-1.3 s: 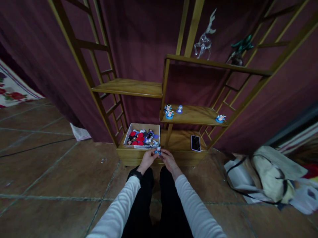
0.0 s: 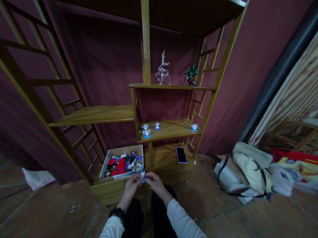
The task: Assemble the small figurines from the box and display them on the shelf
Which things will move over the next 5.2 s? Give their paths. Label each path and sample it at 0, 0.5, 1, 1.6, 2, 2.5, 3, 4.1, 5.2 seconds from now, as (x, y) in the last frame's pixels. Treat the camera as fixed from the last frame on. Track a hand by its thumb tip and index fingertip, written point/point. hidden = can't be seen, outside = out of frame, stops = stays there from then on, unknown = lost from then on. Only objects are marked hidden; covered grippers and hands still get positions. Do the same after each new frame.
small figurine on blue base: (143, 177) (148, 177) (179, 131) (188, 121) (189, 121) (189, 121) (190, 122) stops
left hand: (145, 178)/(143, 177) (148, 178)/(147, 175) (146, 177)/(146, 175) (147, 176)/(148, 175) (148, 176)/(149, 176) (148, 176)/(149, 176) (149, 176)/(149, 176) (147, 177)/(148, 176) (110, 160)/(108, 158)
right hand: (145, 179)/(146, 177) (148, 177)/(147, 173) (179, 131)/(178, 128) (189, 120)/(188, 119) (189, 122)/(188, 120) (189, 122)/(188, 121) (189, 122)/(188, 122) (189, 119)/(190, 117) (137, 160)/(133, 158)

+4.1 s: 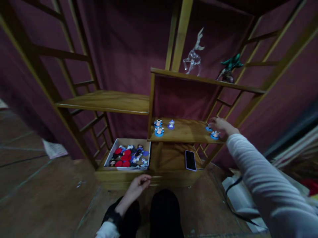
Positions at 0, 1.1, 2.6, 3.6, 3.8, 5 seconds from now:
round purple base: hidden hidden (133, 150) (122, 148) (123, 148) (130, 149)
small white and purple figurine: hidden hidden hidden hidden (136, 156) (135, 149)
left hand: (151, 182)/(152, 180) (115, 151)/(114, 149) (117, 149)/(117, 146) (121, 149)/(120, 148) (122, 150)/(121, 148) (130, 148)/(130, 151)
right hand: (210, 124)/(210, 121) (142, 156)/(139, 153) (133, 150)/(134, 150) (137, 163)/(133, 161) (135, 159)/(135, 156) (135, 150)/(136, 147)

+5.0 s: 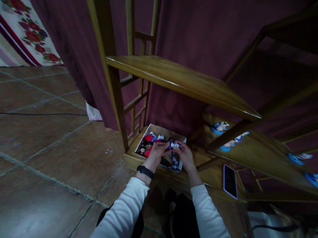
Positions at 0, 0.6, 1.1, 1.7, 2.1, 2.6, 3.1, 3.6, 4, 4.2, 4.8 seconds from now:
round purple base: (170, 144) (170, 146) (170, 144) (170, 145) (170, 146) (172, 149) (174, 174) (181, 200) (180, 197) stops
small white and purple figurine: (175, 145) (175, 146) (176, 146) (174, 147) (174, 147) (175, 147) (173, 167) (181, 194) stops
left hand: (172, 143)/(170, 146) (171, 142)/(169, 146) (173, 144)/(173, 147) (172, 144)/(170, 147) (173, 146)/(172, 148) (172, 148)/(170, 150) (171, 172)/(170, 170) (179, 198)/(176, 190) (184, 202)/(178, 194) (184, 203)/(180, 196) (180, 202)/(177, 197)
right hand: (175, 147)/(175, 143) (174, 148)/(173, 144) (175, 148)/(175, 143) (174, 148)/(172, 143) (174, 149)/(172, 144) (175, 152)/(175, 142) (186, 179)/(183, 168) (186, 203)/(182, 191) (181, 200)/(181, 190) (182, 197)/(181, 189) (180, 198)/(178, 190)

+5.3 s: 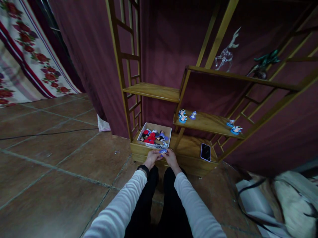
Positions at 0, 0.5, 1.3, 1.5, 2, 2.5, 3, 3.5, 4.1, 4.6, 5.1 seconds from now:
right hand: (163, 154)/(163, 151) (165, 152)/(164, 149) (165, 152)/(164, 149) (164, 152)/(163, 150) (163, 154)/(163, 153) (163, 153)/(164, 151) (165, 156)/(166, 151) (168, 157)/(167, 151) (169, 156)/(168, 150) (168, 156)/(168, 150) (166, 154)/(167, 150)

